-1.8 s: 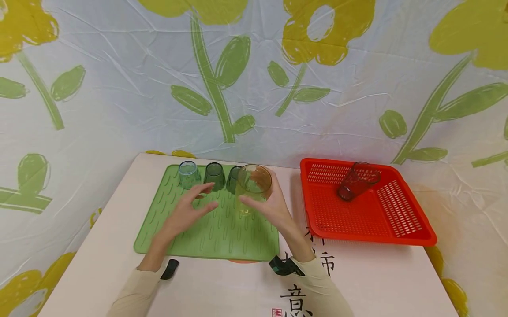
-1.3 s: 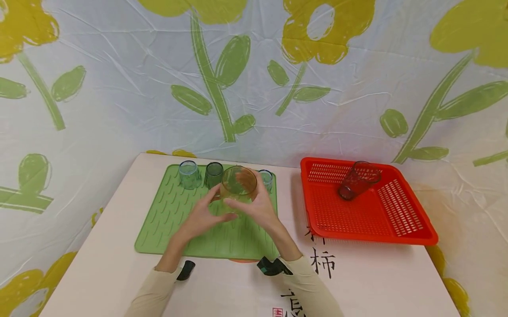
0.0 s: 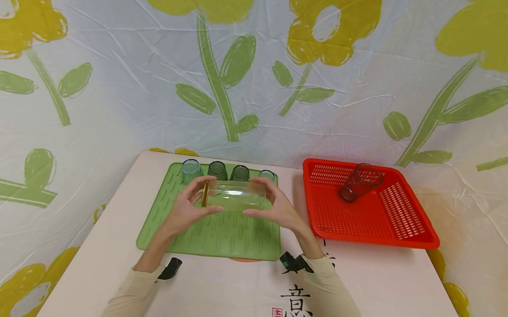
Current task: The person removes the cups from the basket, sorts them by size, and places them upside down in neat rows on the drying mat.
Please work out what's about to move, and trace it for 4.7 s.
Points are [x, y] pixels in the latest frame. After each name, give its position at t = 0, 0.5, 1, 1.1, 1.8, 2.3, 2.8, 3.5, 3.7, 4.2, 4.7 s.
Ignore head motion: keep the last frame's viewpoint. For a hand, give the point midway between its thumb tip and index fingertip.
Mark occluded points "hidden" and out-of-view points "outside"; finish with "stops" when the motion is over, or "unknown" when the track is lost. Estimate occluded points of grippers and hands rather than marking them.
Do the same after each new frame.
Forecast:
tall yellow glass: [234, 195] [233, 196] [232, 195] [231, 195] [228, 193] [225, 191] [217, 190] [201, 202] [197, 205] [191, 207] [195, 212]
left hand: [218, 194] [227, 189] [240, 191] [239, 190] [221, 190] [202, 190] [183, 191] [165, 189] [164, 190] [164, 194] [166, 195]
right hand: [249, 196] [240, 203] [226, 198] [224, 198] [220, 195] [218, 189] [210, 188] [193, 202] [188, 206] [182, 207] [187, 212]

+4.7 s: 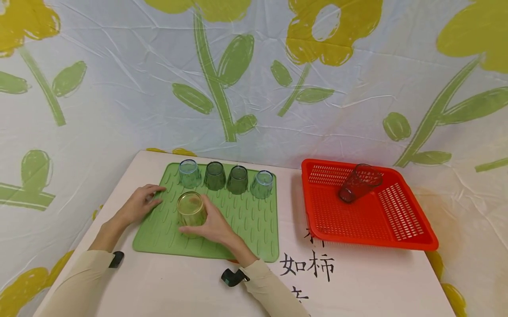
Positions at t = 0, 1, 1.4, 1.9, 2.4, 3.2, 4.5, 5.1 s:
right hand: [184, 214] [187, 214] [196, 211] [221, 203] [248, 192] [300, 172] [371, 164] [364, 180]

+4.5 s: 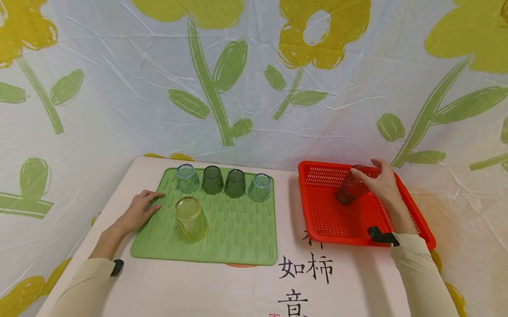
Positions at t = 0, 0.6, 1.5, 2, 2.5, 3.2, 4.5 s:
tall dark gray glass: [355, 184] [355, 184] [359, 182] [358, 183] [355, 183] [340, 185] [300, 197]
left hand: [161, 201] [161, 201] [161, 201] [161, 201] [160, 201] [161, 191] [219, 195]
right hand: [367, 164] [360, 180] [363, 173] [360, 174] [356, 177] [341, 181] [301, 192]

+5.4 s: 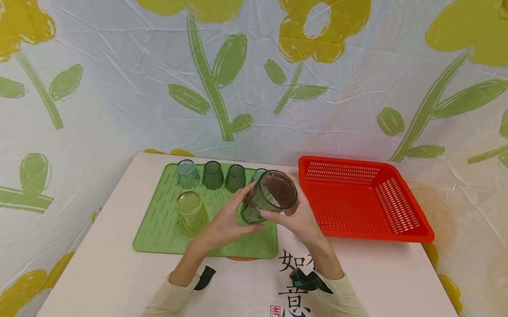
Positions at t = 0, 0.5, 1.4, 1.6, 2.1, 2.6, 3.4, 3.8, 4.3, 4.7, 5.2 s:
tall dark gray glass: [268, 197] [264, 199] [259, 208] [257, 210] [254, 212] [249, 209] [235, 209] [233, 208] [230, 210] [227, 213] [226, 215]
left hand: [262, 206] [259, 207] [248, 204] [251, 204] [264, 209] [258, 206] [215, 188] [191, 179] [178, 179] [173, 183] [167, 187]
right hand: [269, 193] [275, 191] [272, 215] [266, 218] [248, 219] [240, 214] [229, 213] [226, 211] [225, 210] [224, 213] [228, 216]

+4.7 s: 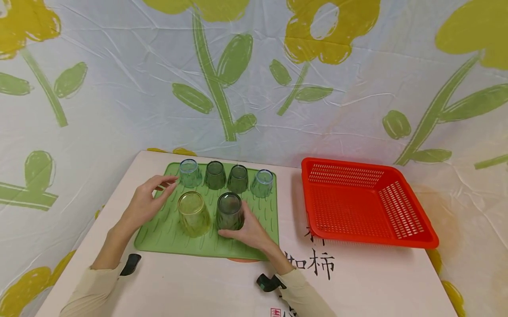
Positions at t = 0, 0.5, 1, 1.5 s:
left hand: [175, 183] [169, 186] [164, 187] [159, 186]
right hand: [226, 214] [230, 217] [244, 216] [275, 211]

